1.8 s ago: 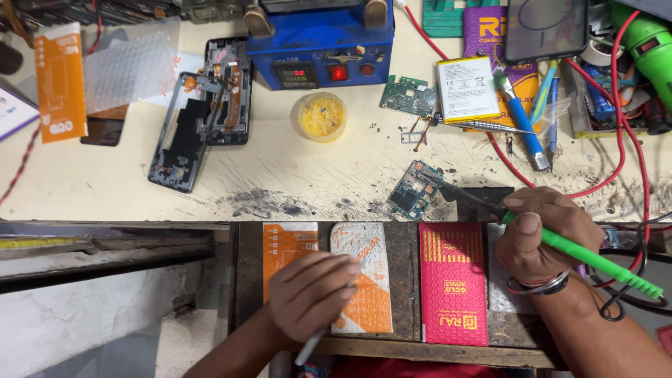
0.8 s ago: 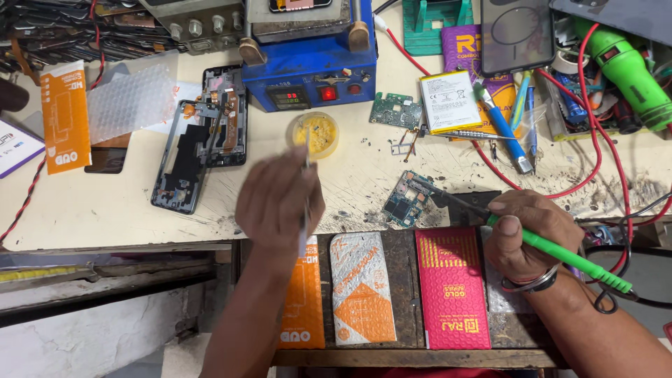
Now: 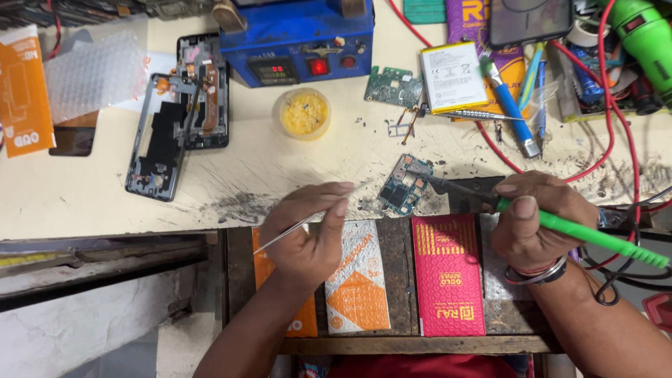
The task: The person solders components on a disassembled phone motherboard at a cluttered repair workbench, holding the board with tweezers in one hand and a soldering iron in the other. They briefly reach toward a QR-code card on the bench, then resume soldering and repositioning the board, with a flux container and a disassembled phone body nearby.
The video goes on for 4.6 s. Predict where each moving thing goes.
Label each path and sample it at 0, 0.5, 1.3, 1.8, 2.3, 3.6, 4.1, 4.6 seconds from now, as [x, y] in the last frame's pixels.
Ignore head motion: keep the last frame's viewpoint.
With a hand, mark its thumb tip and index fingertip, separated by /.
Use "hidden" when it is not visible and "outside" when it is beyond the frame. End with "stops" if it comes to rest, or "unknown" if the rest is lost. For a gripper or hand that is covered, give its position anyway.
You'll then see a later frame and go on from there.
green soldering iron: [548, 220] [531, 222] [516, 225] [519, 227] [517, 228] [517, 232] [511, 236] [510, 241]
metal tweezers: [310, 218] [351, 216] [356, 229] [357, 231] [357, 228] stops
left hand: [346, 199]/[332, 196] [381, 205]/[368, 204] stops
right hand: [528, 198]/[525, 195] [503, 198]/[509, 200] [486, 203]/[494, 197] [487, 203]/[495, 199] [488, 205]/[495, 200] [482, 209]/[492, 204] [476, 212]/[486, 206] [475, 215]/[483, 207]

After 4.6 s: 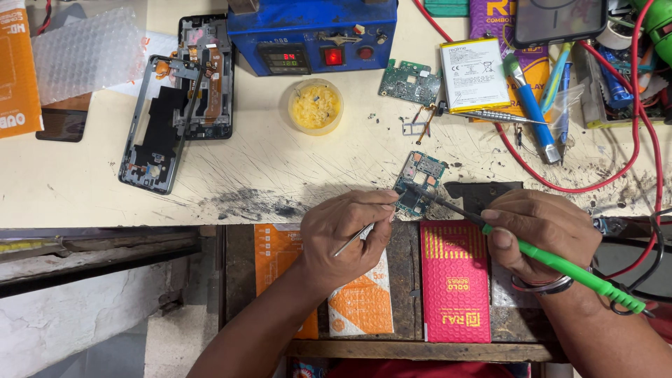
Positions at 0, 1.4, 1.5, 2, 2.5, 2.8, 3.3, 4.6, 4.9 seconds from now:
green soldering iron: [528, 250] [528, 248] [528, 248] [527, 248] [529, 247] [530, 245] [532, 241] [534, 232] [531, 231]
metal tweezers: [369, 226] [370, 224] [371, 224] [369, 223] [369, 224] [369, 226] [369, 226] [328, 170] [317, 165]
left hand: [392, 210]/[381, 210] [393, 210]/[381, 209] [393, 210]/[383, 209] [391, 211]/[380, 209] [392, 210]/[380, 211] [392, 210]/[380, 211] [392, 211]/[380, 211] [340, 168]/[340, 166] [316, 163]/[327, 161]
right hand: [492, 222]/[500, 214] [491, 220]/[499, 212] [491, 223]/[499, 215] [491, 221]/[500, 213] [492, 221]/[502, 213] [492, 221]/[503, 213] [492, 214]/[503, 210] [505, 208]/[517, 208] [505, 209]/[515, 205]

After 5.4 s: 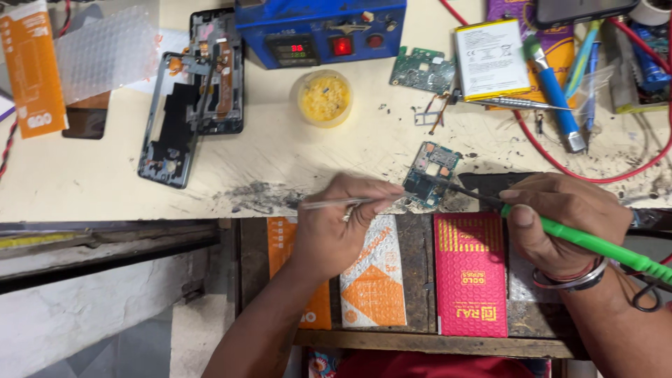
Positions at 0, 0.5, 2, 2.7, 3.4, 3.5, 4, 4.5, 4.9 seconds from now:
green soldering iron: [554, 228] [552, 229] [554, 226] [558, 227] [562, 227] [562, 226] [566, 227] stops
metal tweezers: [352, 201] [369, 208] stops
right hand: [515, 201]/[527, 198] [514, 204]/[527, 200] [516, 199]/[528, 198] [524, 198]/[536, 199] [529, 195]/[541, 199] [531, 196]/[540, 199] [537, 193]/[545, 204] stops

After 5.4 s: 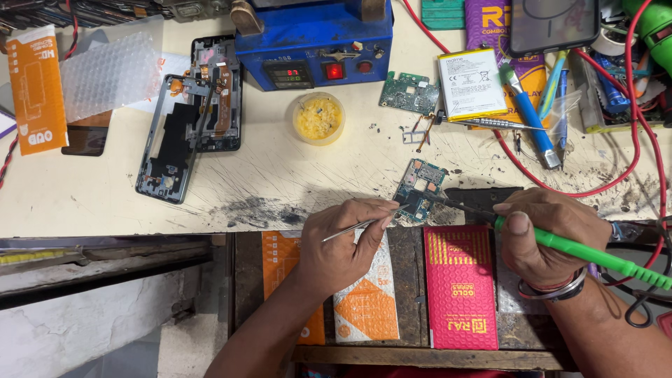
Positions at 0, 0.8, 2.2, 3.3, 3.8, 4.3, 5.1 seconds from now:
green soldering iron: [544, 237] [546, 235] [576, 237] [561, 227] [551, 235] [541, 236] [537, 238]
metal tweezers: [363, 224] [364, 224] [366, 229] [366, 234] stops
left hand: [387, 218]/[379, 211] [387, 219]/[379, 212] [387, 223]/[380, 217] stops
right hand: [517, 206]/[525, 214] [518, 206]/[523, 214] [561, 217]/[548, 208] [546, 208]/[542, 198] [533, 208]/[531, 204] [517, 211]/[519, 204] [503, 210]/[511, 205]

